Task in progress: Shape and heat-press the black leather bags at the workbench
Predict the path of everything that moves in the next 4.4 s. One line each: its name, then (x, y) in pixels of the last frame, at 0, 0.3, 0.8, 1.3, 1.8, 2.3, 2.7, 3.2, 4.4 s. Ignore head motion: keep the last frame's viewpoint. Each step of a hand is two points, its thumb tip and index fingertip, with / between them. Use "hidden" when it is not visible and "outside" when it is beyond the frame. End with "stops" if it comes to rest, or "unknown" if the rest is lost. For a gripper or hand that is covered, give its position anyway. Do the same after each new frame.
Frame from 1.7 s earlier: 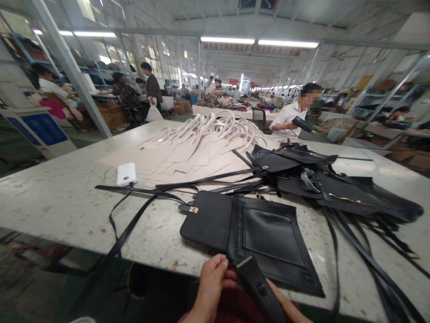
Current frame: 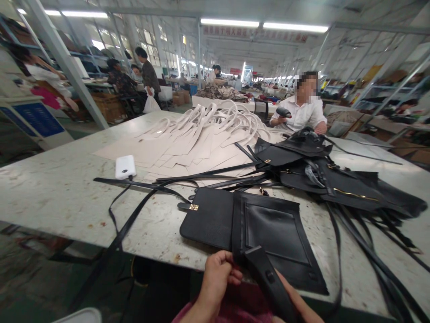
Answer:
black handheld trimmer tool with hose: hidden hidden (273, 281) (265, 284) (273, 276) (259, 279) (255, 279) (271, 276) (250, 260)
left hand: (235, 264)/(239, 262) (230, 269)/(233, 272) (238, 263)/(236, 267) (232, 256)/(232, 262) (232, 249)/(232, 260) (230, 254)/(232, 261) (230, 253)/(231, 261) (230, 257)/(231, 263) (225, 249)/(228, 255)

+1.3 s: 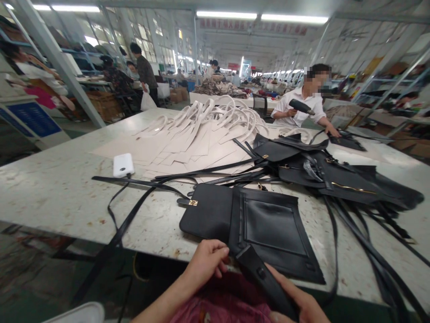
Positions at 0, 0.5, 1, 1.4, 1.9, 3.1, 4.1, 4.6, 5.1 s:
black handheld trimmer tool with hose: (262, 276) (270, 268) (257, 272) (253, 272) (268, 269) (247, 254) (258, 270) (253, 263) (246, 251)
left hand: (230, 250)/(231, 257) (230, 244)/(230, 254) (228, 248)/(230, 255) (228, 248)/(229, 255) (228, 251)/(230, 258) (223, 244)/(226, 249) (227, 253)/(226, 256) (226, 255)/(224, 257) (225, 255)/(225, 259)
right hand: (270, 315)/(260, 268) (275, 294)/(265, 257) (264, 300)/(253, 259) (258, 303)/(247, 259) (272, 296)/(269, 257) (255, 276)/(242, 241) (267, 304)/(254, 258) (259, 287)/(249, 251) (248, 267)/(247, 240)

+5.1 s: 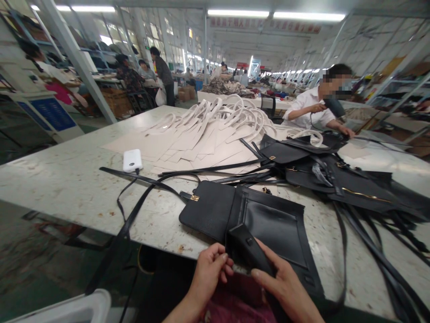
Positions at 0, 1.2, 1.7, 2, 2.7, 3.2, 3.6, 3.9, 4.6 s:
black leather bag panel with flap and straps: (245, 219) (269, 216) (260, 209) (247, 235) (245, 231) (240, 231) (238, 231) (238, 232) (210, 219)
black handheld trimmer tool with hose: (251, 251) hidden hidden hidden (290, 250) (241, 213) (247, 215) (247, 224) (305, 241)
left hand: (229, 254)/(229, 258) (243, 195)/(248, 194) (246, 184)/(244, 187) (229, 219)/(229, 211) (225, 231)/(229, 216) (223, 226)/(226, 212) (222, 223)/(224, 212) (226, 228)/(229, 209) (245, 222)/(248, 205)

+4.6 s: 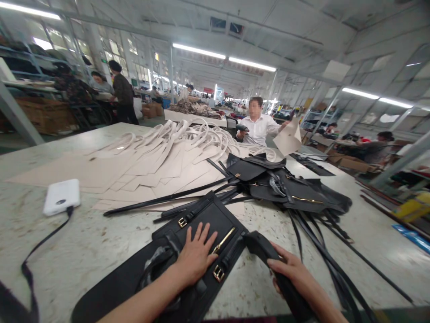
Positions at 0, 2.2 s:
black leather bag panel with flap and straps: (176, 260) (219, 264)
left hand: (217, 253)/(218, 232) (192, 258)/(196, 253)
right hand: (269, 259)/(265, 242) (273, 271)/(264, 248)

